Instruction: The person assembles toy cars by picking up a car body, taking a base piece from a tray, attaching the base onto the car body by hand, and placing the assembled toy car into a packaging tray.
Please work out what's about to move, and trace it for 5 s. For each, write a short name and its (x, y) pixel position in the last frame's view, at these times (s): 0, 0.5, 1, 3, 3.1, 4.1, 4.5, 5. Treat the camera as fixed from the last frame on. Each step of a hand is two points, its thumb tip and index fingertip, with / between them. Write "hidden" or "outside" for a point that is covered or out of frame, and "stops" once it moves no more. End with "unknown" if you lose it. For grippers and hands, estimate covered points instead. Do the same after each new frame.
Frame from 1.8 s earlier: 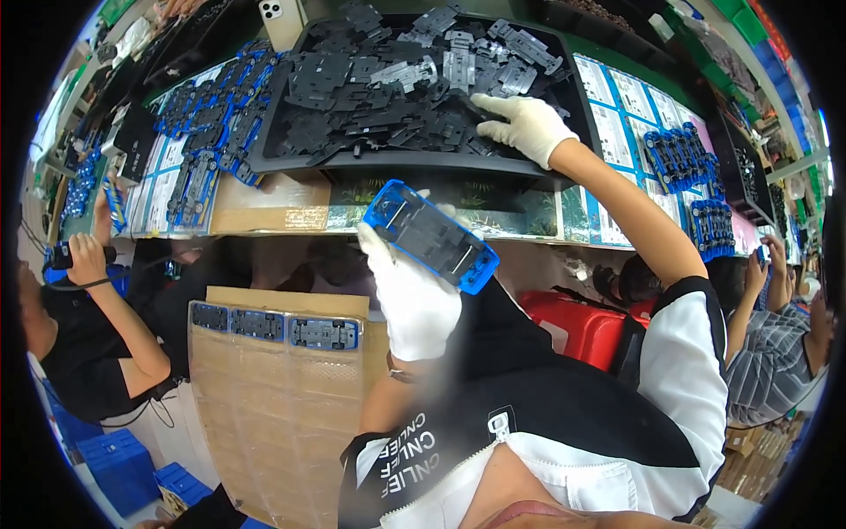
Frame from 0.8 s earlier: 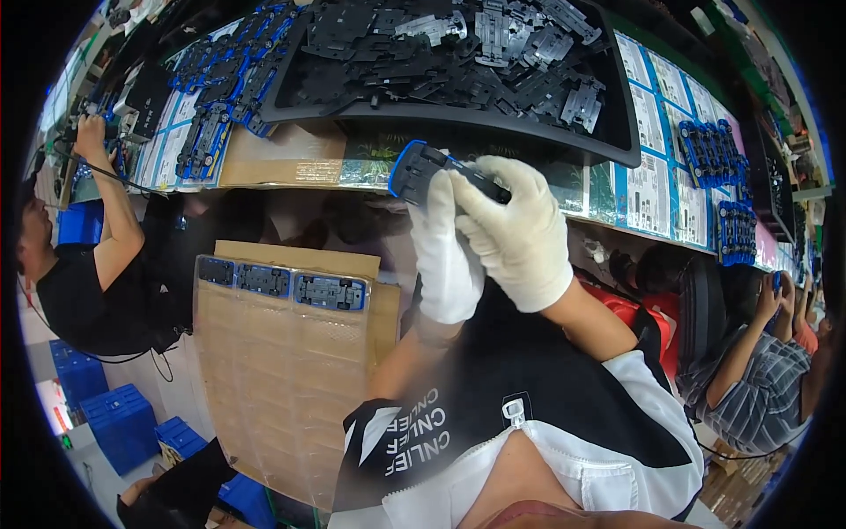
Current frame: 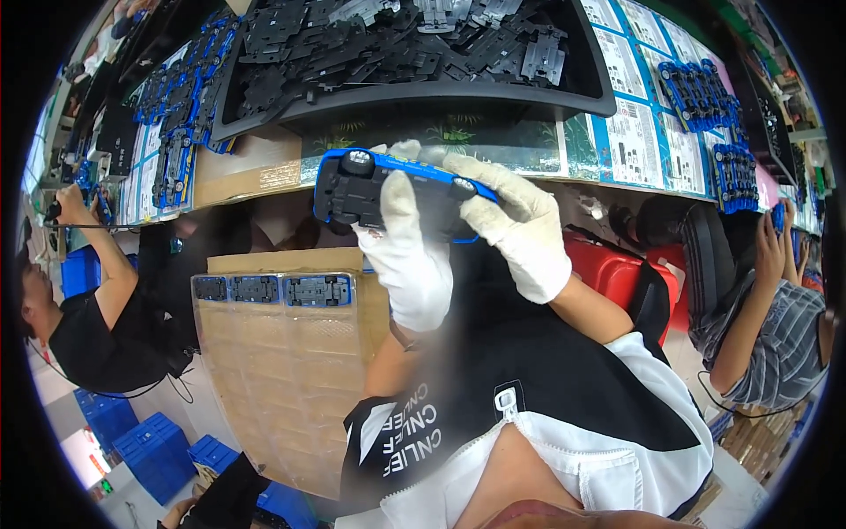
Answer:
blue toy car body: (403, 196) (392, 184) (234, 201) hidden hidden hidden hidden hidden
black car base plate: (403, 201) (392, 187) (231, 203) hidden hidden hidden hidden hidden
blue toy car body: hidden hidden hidden (410, 138) (401, 140) (383, 168) (387, 170) (366, 164)
left hand: (383, 181)/(374, 148) (368, 162)/(372, 150) (229, 207)/(221, 193) (336, 141)/(391, 103) (323, 149)/(375, 107) (292, 186)/(362, 133) (291, 188)/(368, 126) (356, 176)/(337, 147)
right hand: (463, 209)/(450, 164) (449, 197)/(439, 156) (427, 232)/(423, 178) (504, 148)/(498, 113) (496, 102)/(489, 75) outside (487, 28)/(428, 17) (413, 164)/(384, 81)

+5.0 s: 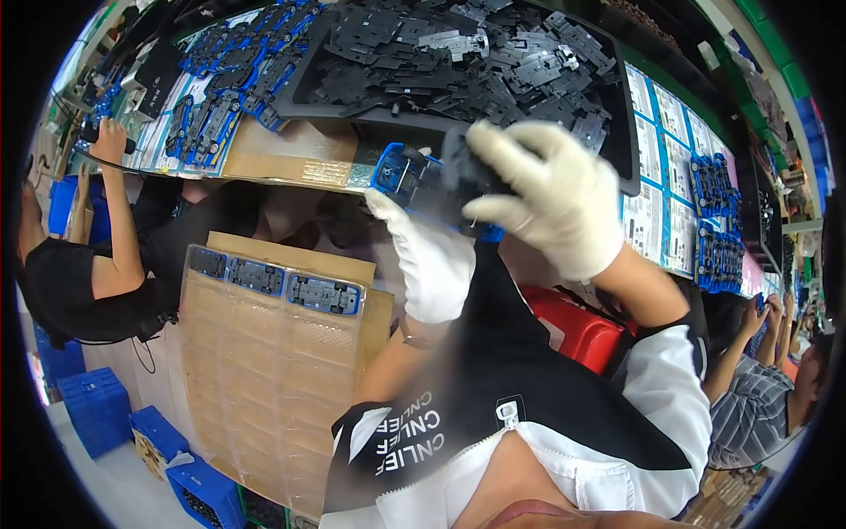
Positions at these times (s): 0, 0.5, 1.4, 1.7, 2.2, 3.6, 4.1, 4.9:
blue toy car body: (430, 188) (429, 182) (440, 197) (450, 196) (449, 196) (252, 172) (238, 141) hidden
black car base plate: (478, 169) (433, 183) (442, 200) (450, 201) (450, 198) (251, 171) (237, 138) hidden
left hand: (424, 197)/(401, 164) (382, 203)/(438, 155) (419, 179)/(427, 158) (429, 172)/(437, 153) (426, 171)/(445, 165) (258, 175)/(241, 167) (243, 140)/(227, 141) (212, 128)/(203, 102)
right hand: (480, 201)/(480, 123) (419, 221)/(438, 151) (469, 214)/(468, 164) (493, 226)/(487, 175) (497, 240)/(496, 186) (428, 256)/(425, 213) (439, 253)/(431, 227) (456, 257)/(451, 242)

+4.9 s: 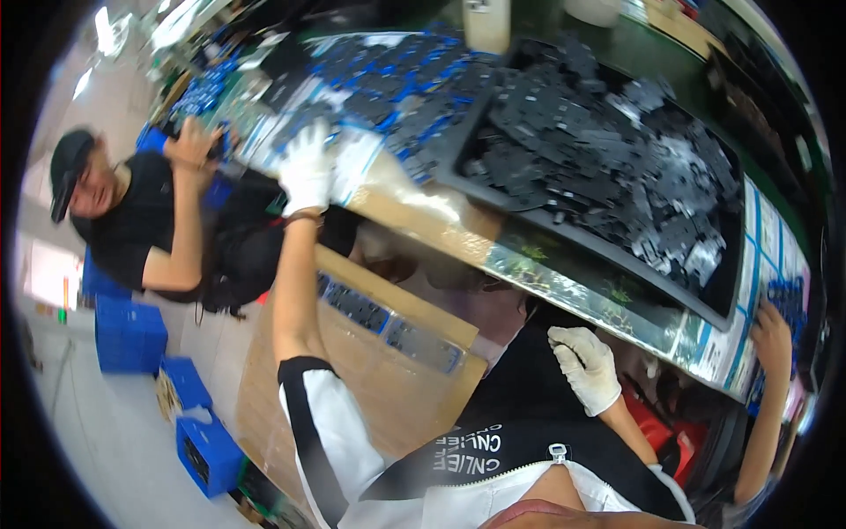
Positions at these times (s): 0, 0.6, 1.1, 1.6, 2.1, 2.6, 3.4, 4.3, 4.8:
blue toy car body: hidden hidden (760, 307) (664, 307) (599, 314) (591, 320) (588, 310) (587, 324) (574, 335)
black car base plate: hidden hidden hidden hidden hidden (661, 202) (596, 318) (588, 326) (574, 336)
left hand: (321, 155)/(315, 127) (306, 141)/(293, 122) (609, 326)/(616, 295) (644, 305)/(671, 279) (513, 278)/(577, 254) (516, 288)/(577, 263) (561, 319)/(555, 273) (563, 295)/(563, 263) (561, 317)/(554, 282)
right hand: (555, 350)/(553, 334) (746, 342)/(760, 336) (753, 328)/(758, 328) (670, 362)/(681, 342) (666, 175)/(667, 153) (667, 212)/(658, 183) (594, 349)/(615, 303) (633, 336)/(624, 290) (609, 343)/(601, 304)

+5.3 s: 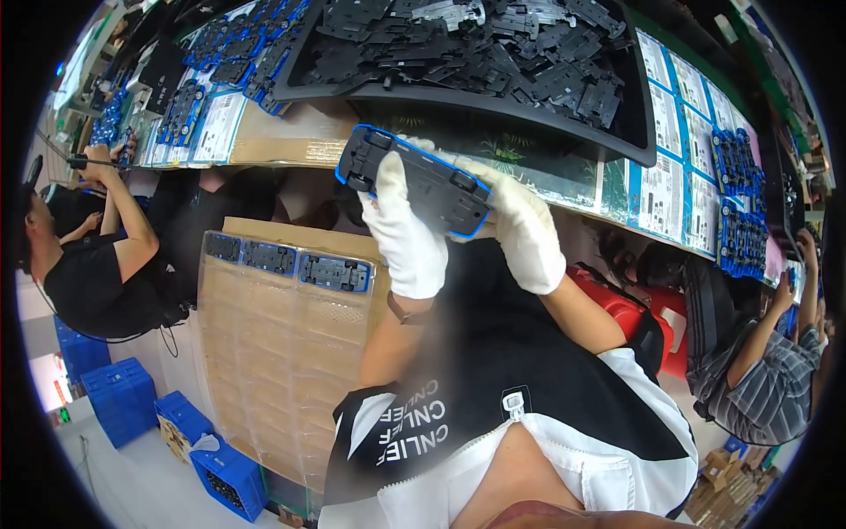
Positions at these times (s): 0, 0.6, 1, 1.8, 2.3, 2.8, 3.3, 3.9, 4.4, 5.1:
blue toy car body: (415, 181) (397, 184) (378, 170) (216, 134) (202, 107) (207, 115) stops
black car base plate: (415, 183) (397, 186) (377, 173) (214, 129) (203, 106) (207, 114) stops
blue toy car body: hidden hidden hidden hidden (742, 165) (726, 165) (720, 140) (486, 163) (471, 181) (463, 188)
left hand: (381, 162)/(400, 146) (372, 173)/(377, 153) (358, 172)/(365, 154) (235, 126)/(208, 127) (214, 118)/(192, 110) (208, 101)/(198, 93) (409, 131)/(408, 99) (457, 167)/(464, 131) (378, 164)/(458, 127) (373, 174)/(449, 142)
right hand: (500, 179)/(460, 165) (454, 198)/(439, 171) (423, 191)/(419, 158) (460, 225)/(455, 186) (669, 223)/(674, 209) (711, 179)/(731, 181) (707, 151)/(735, 145) (552, 157)/(546, 95) (567, 103)/(542, 83) (589, 83)/(571, 66)

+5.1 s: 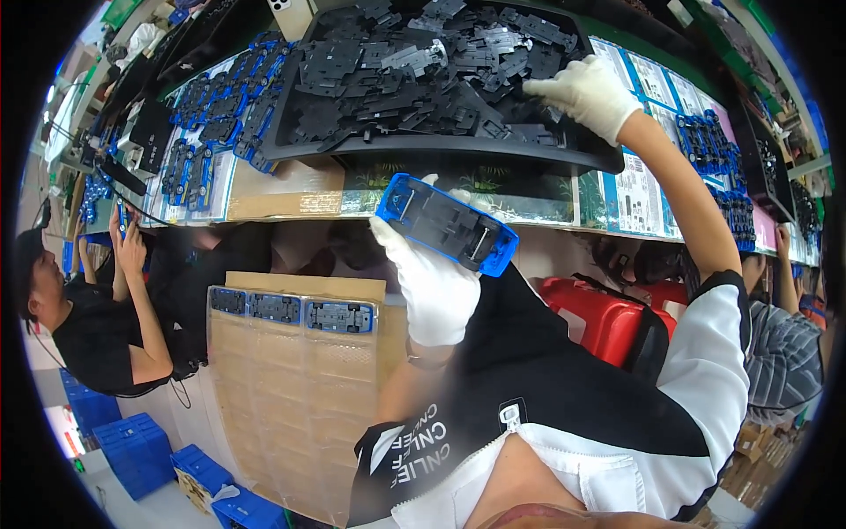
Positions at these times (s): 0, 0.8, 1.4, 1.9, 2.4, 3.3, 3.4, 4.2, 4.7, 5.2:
blue toy car body: (447, 225) (468, 212) (455, 220) (469, 238) (458, 241) (420, 243) (418, 241) (246, 206) (205, 182) (213, 180)
black car base plate: (545, 99) (478, 217) (442, 222) (456, 241) (448, 244) (418, 245) (416, 243) (245, 203) (206, 181) (213, 179)
left hand: (364, 222)/(430, 182) (418, 235)/(425, 180) (430, 215)/(445, 187) (446, 223)/(446, 193) (456, 231)/(429, 214) (405, 226)/(383, 211) (404, 226)/(386, 210) (246, 203)/(241, 200) (197, 179)/(195, 181) (228, 164)/(232, 159)
right hand: (554, 102)/(536, 89) (483, 250)/(485, 206) (460, 240)/(451, 211) (493, 254)/(488, 216) (501, 265)/(493, 217) (468, 286)/(459, 223) (468, 285)/(459, 224) (477, 272)/(472, 239) (617, 231)/(617, 215) (681, 160)/(702, 163)

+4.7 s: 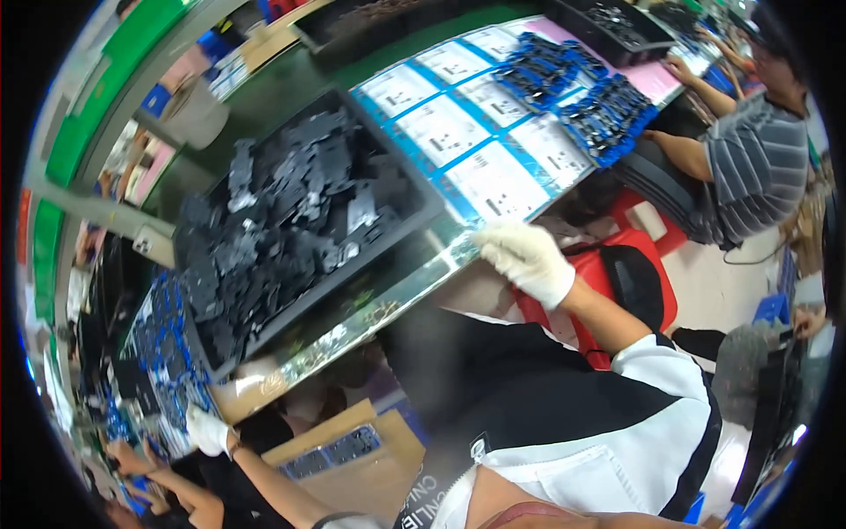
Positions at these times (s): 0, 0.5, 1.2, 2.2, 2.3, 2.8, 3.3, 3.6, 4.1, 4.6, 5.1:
blue toy car body: (525, 87) (531, 85) (387, 215) (311, 373) (316, 370) (322, 370) (326, 369) (331, 357) (314, 366) (321, 367) (328, 385)
black car base plate: hidden hidden hidden hidden hidden hidden (367, 218) (341, 276) (332, 350) (338, 352) (344, 369)
left hand: (190, 403)/(190, 404) (198, 393)/(199, 385) (340, 347)/(351, 279) (282, 399)/(295, 343) (285, 396)/(299, 340) (289, 396)/(304, 335) (291, 401)/(305, 333) (294, 388)/(313, 319) (295, 388)/(310, 322) (312, 355)/(306, 330) (344, 357)/(314, 347)
right hand: (492, 247)/(483, 234) (527, 108)/(548, 91) (440, 229)/(415, 152) (323, 189)/(332, 188) (329, 184)/(332, 184) (367, 235)/(369, 225) (371, 233)/(374, 219) (353, 287)/(339, 267) (370, 367)/(336, 350) (380, 348)/(363, 300) (382, 349)/(365, 317)

